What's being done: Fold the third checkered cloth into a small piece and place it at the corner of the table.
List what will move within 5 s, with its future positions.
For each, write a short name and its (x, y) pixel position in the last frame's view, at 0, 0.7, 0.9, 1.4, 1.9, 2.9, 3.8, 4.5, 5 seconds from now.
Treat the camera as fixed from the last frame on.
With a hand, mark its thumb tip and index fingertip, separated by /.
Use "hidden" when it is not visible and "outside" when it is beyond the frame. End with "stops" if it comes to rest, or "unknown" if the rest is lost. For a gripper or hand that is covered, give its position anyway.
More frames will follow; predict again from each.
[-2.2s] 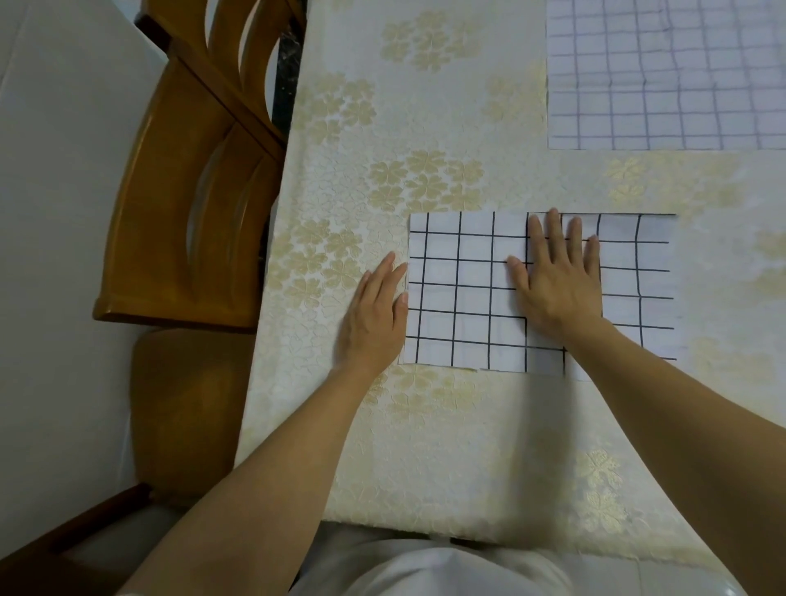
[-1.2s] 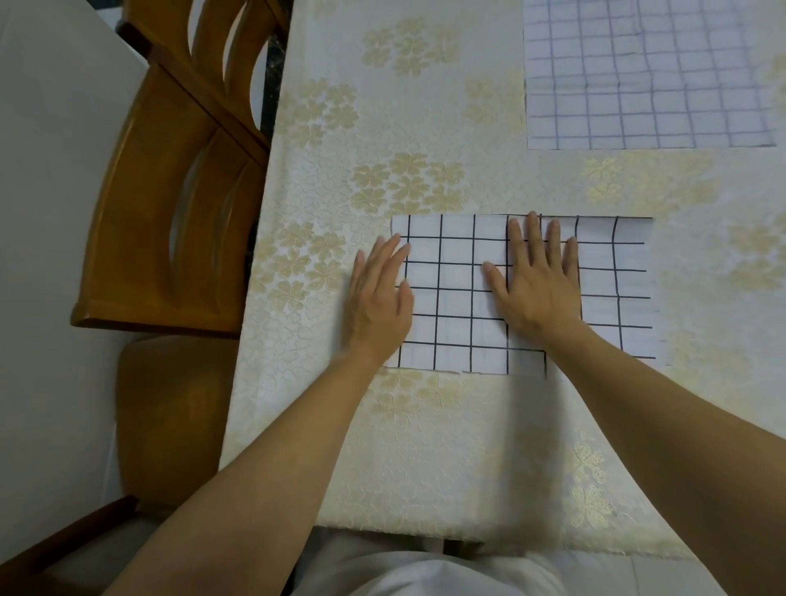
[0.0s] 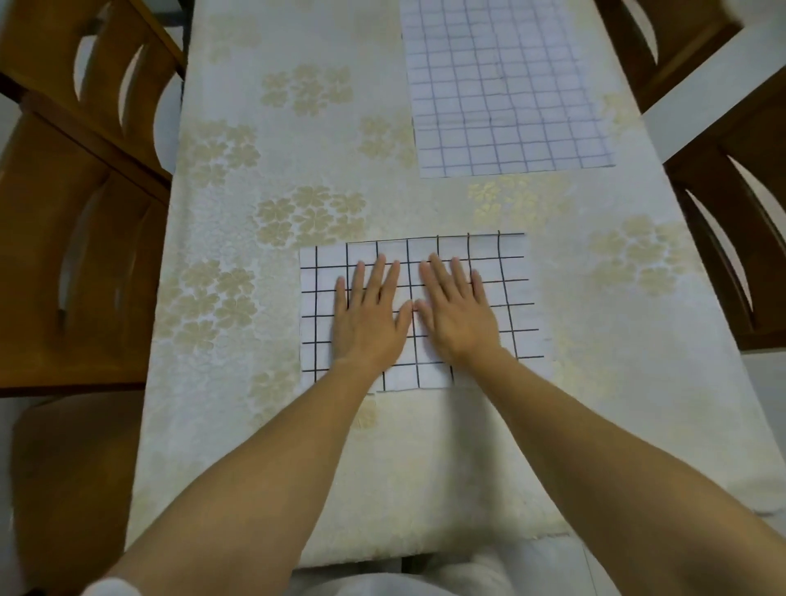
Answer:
white cloth with black checks: (420, 313) (420, 313) (420, 313) (426, 303) (426, 299) (416, 289) (357, 309) stops
left hand: (408, 299)/(391, 259) (440, 276)/(422, 240) (441, 278)/(423, 240) (448, 271)/(428, 233) (423, 266)/(404, 229) (419, 274)/(405, 237) (323, 259)/(329, 266) (304, 263)/(293, 250) (414, 285)/(422, 254)
right hand: (419, 299)/(427, 263) (459, 256)/(468, 224) (473, 247)/(488, 215) (494, 220)/(510, 227) (513, 216)/(523, 226) (526, 237)/(518, 255) (298, 316)/(315, 279) (371, 335)/(382, 294) (399, 337)/(417, 297)

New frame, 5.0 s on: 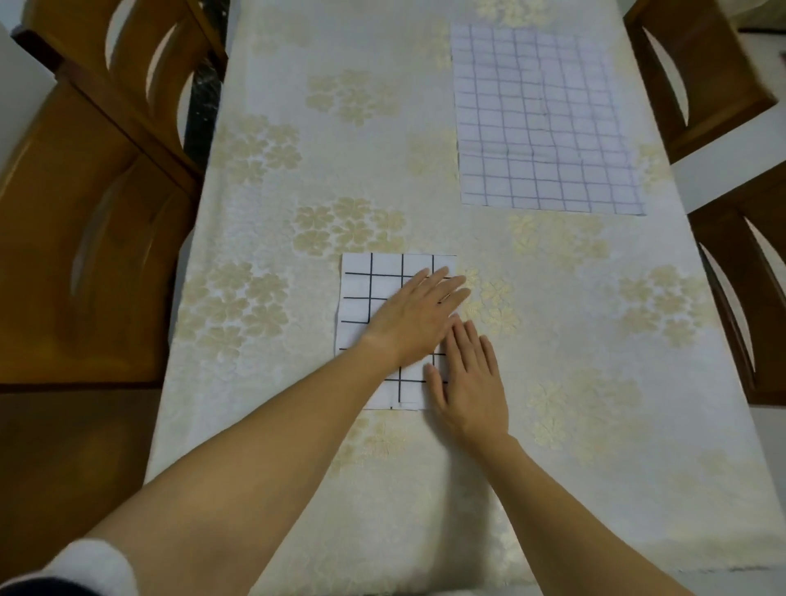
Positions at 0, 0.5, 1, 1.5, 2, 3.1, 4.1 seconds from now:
white cloth with black checks: (399, 329) (399, 329) (399, 329) (399, 329) (399, 329) (390, 335) (450, 340)
left hand: (453, 313)/(461, 282) (452, 313)/(446, 268) (456, 292)/(451, 253) (454, 291)/(452, 250) (428, 294)/(434, 249) (447, 330)/(454, 295) (429, 295)/(435, 263)
right hand: (432, 364)/(452, 325) (425, 379)/(455, 336) (467, 367)/(465, 354) (436, 406)/(464, 363) (413, 305)/(434, 275) (441, 349)/(453, 364) (445, 307)/(455, 273)

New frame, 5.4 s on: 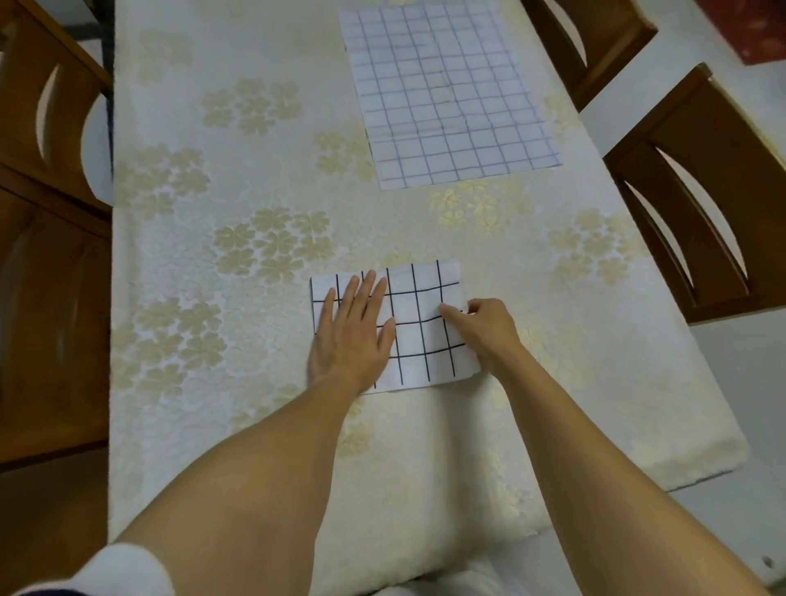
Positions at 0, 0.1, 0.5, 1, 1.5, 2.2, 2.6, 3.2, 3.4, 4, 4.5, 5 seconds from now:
white cloth with black checks: (393, 328) (393, 327) (381, 326) (355, 326) (349, 329) (357, 336) (358, 336) (384, 333) (374, 334) (382, 334) (382, 334) (384, 341)
left hand: (388, 317)/(374, 276) (388, 316)/(374, 275) (382, 315)/(371, 275) (385, 327)/(368, 274) (325, 302)/(311, 269) (373, 321)/(378, 280) (371, 314)/(379, 272) (356, 301)/(347, 300) (347, 313)/(356, 273) (323, 309)/(309, 267) (351, 324)/(329, 279) (352, 320)/(335, 306)
right hand: (443, 305)/(463, 325) (445, 302)/(456, 325) (428, 302)/(431, 297) (367, 305)/(374, 281) (330, 341)/(333, 307) (378, 346)/(383, 323) (384, 341)/(398, 353) (421, 301)/(426, 280) (383, 313)/(383, 281) (425, 309)/(426, 274) (411, 326)/(431, 284) (400, 308)/(411, 289)

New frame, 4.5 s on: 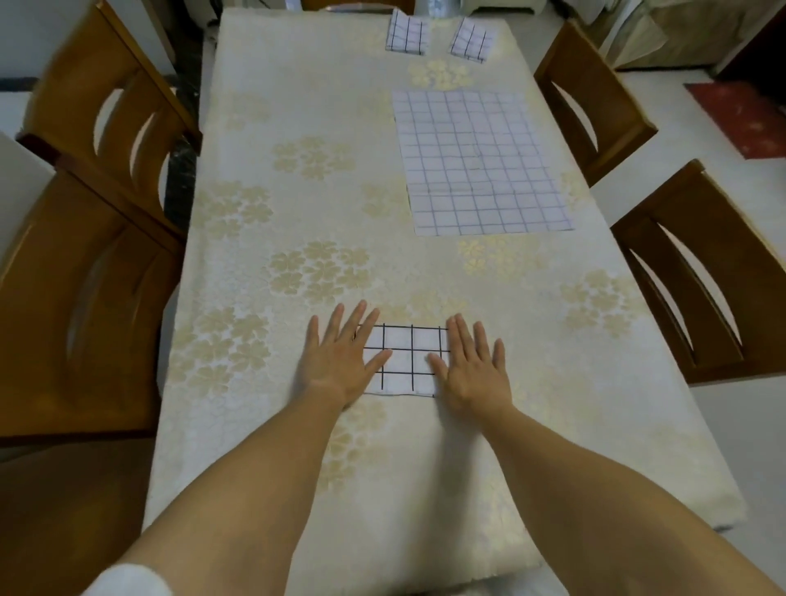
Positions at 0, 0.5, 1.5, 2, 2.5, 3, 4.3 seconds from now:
white cloth with black checks: (408, 360) (409, 365) (691, 455) outside outside outside outside
left hand: (382, 346)/(367, 304) (383, 343)/(370, 329) (633, 402)/(606, 380) outside outside outside outside
right hand: (435, 353)/(455, 319) (426, 337)/(436, 322) outside/(776, 437) outside outside outside outside

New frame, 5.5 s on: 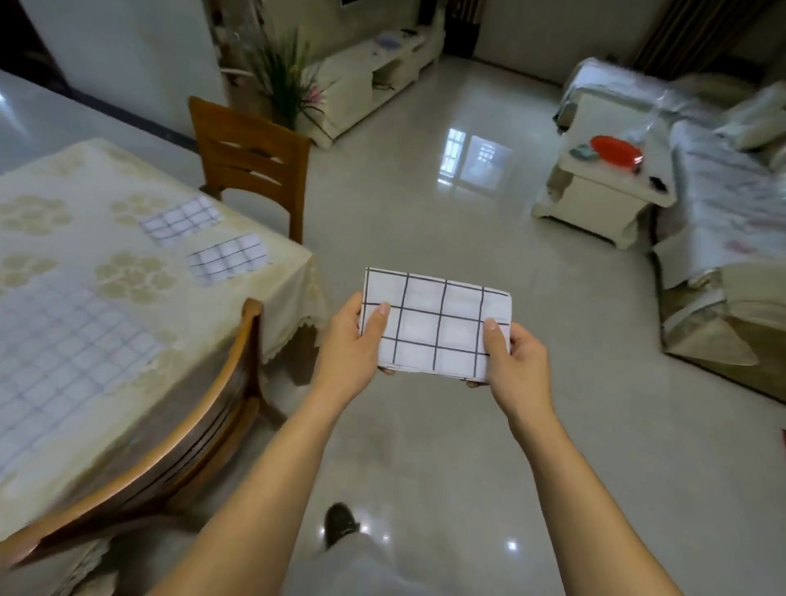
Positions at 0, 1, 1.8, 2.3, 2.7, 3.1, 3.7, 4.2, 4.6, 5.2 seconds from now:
white cloth with black checks: (436, 326) (381, 100) (331, 34) (256, 18) (199, 18) (136, 13) (84, 40) (110, 106) (134, 163) (150, 203)
left hand: (383, 306)/(391, 299) (353, 82)/(349, 82) (305, 24)/(314, 29) outside/(238, 22) (180, 10)/(188, 17) (114, 0)/(131, 11) (100, 31)/(107, 40) (145, 108)/(146, 114) (162, 153)/(168, 151) (177, 186)/(174, 179)
right hand: (493, 323)/(475, 333) (409, 81)/(402, 94) (351, 23)/(359, 34) (264, 3)/(279, 17) (200, 3)/(212, 6) outside/(144, 14) (67, 25)/(71, 30) (79, 88)/(84, 81) (90, 150)/(92, 160) (107, 204)/(110, 214)

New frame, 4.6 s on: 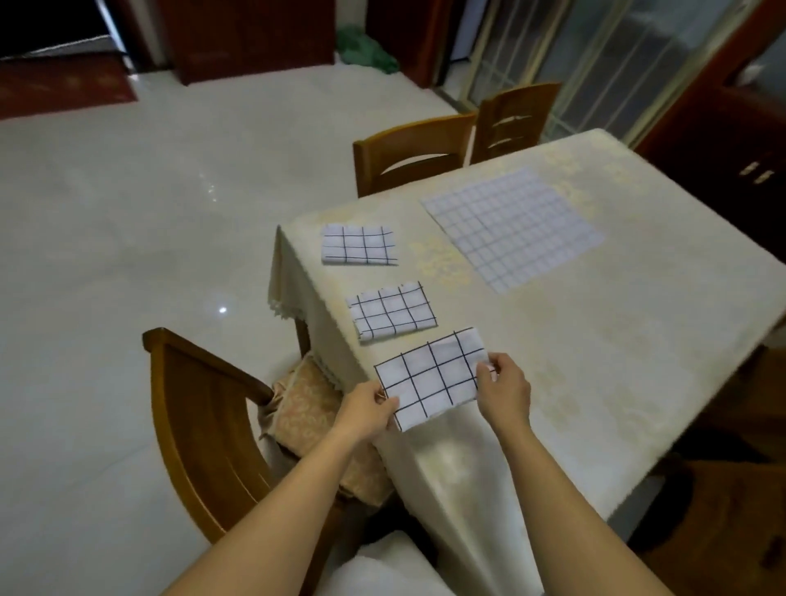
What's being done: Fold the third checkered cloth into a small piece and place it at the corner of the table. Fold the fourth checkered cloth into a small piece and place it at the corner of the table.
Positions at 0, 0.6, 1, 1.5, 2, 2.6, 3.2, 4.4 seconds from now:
left hand: (397, 395)/(387, 411) (387, 378)/(389, 388) (387, 370)/(384, 369) (398, 369)/(393, 371) (353, 340)/(346, 348) (16, 258)/(36, 252) (84, 96)/(92, 104) (319, 31)/(320, 44)
right hand: (484, 364)/(482, 359) (468, 359)/(465, 358) (469, 378)/(470, 382) (485, 389)/(485, 399) (434, 359)/(431, 365) (117, 282)/(140, 279) (143, 115)/(158, 121) (345, 60)/(341, 72)

